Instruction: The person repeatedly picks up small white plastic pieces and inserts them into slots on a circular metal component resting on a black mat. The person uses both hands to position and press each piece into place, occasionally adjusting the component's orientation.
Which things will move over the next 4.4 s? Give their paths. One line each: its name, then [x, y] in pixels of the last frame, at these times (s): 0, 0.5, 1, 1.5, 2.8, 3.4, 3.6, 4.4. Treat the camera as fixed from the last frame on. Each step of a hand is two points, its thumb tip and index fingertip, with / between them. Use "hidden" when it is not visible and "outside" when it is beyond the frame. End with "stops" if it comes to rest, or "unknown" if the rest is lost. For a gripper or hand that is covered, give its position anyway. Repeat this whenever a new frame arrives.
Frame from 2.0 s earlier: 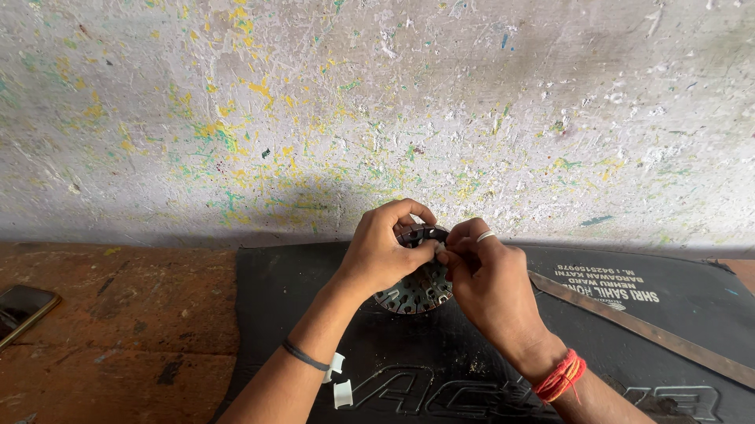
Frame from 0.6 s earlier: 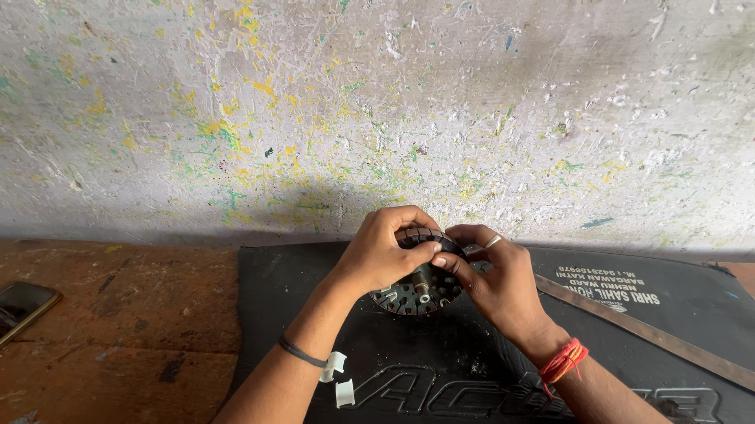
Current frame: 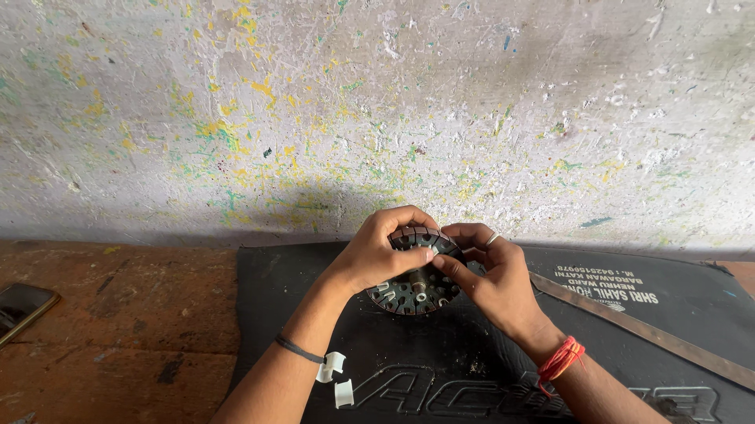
round slotted metal stator: [416, 272] [416, 272] [417, 272] [415, 272] [433, 270] [430, 272] [431, 268] [435, 267]
left hand: [430, 253]/[435, 236] [433, 255]/[436, 235] [423, 249]/[435, 234] [424, 254]/[433, 234] [430, 234]/[427, 236] [423, 236]/[424, 238] [419, 230]/[422, 233] [435, 244]/[426, 229]
right hand: [438, 262]/[444, 236] [441, 262]/[444, 237] [446, 260]/[445, 236] [444, 247]/[432, 245] [443, 237]/[441, 235] [434, 239]/[444, 237] [461, 246]/[458, 228] [543, 291]/[533, 271]

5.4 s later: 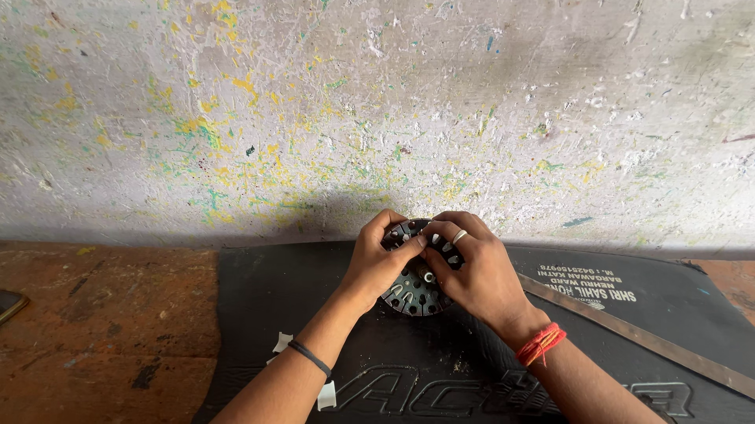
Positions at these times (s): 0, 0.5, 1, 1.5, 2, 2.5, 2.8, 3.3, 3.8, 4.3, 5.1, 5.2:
round slotted metal stator: [421, 267] [423, 267] [422, 268] [419, 267] [383, 261] [391, 260] [383, 265] [371, 261] [378, 262] [384, 263] stops
small white plastic piece: [327, 396] [327, 396] [327, 396] [327, 396] [327, 396] [347, 372] [479, 259] [485, 281] [488, 290] [487, 292] [476, 298] [475, 296]
left hand: [426, 238]/[417, 233] [425, 237]/[416, 230] [427, 240]/[412, 231] [415, 254]/[414, 243] [378, 245]/[376, 233] [391, 244]/[396, 213] [376, 244]/[398, 204] [365, 223]/[375, 211] [374, 226]/[386, 211] [390, 224]/[395, 211] [382, 211]/[392, 208] [385, 210]/[391, 209]
right hand: [428, 252]/[428, 229] [431, 254]/[447, 221] [429, 257]/[434, 242] [438, 252]/[455, 216] [368, 352]/[357, 332] [370, 376]/[357, 366] [480, 264]/[480, 254] [485, 290]/[470, 267] [488, 280]/[483, 278] [488, 284]/[489, 276] [473, 288]/[478, 281] [479, 280]/[483, 279]

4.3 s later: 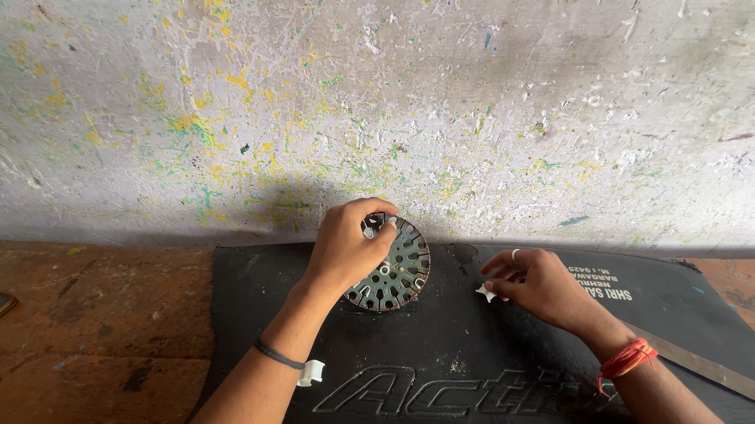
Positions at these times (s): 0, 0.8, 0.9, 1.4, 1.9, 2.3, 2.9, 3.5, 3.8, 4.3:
round slotted metal stator: [383, 263] [389, 261] [388, 261] [388, 261] [388, 261] [388, 261] [352, 271] [344, 299] stops
left hand: [389, 223]/[394, 210] [381, 211]/[391, 208] [384, 210]/[390, 208] [504, 302]/[504, 293] [494, 317]/[491, 289] [503, 334]/[497, 303] [506, 350]/[511, 323] [481, 303]/[477, 301] [478, 293]/[471, 295] [476, 297]/[473, 292]
right hand: [487, 283]/[488, 275] [472, 288]/[477, 281] [478, 280]/[482, 279] [497, 296]/[492, 283] [490, 300]/[489, 306] [488, 256]/[488, 238] [382, 269]/[384, 257] [450, 246]/[452, 228] [547, 293]/[544, 285] [529, 288]/[531, 280]

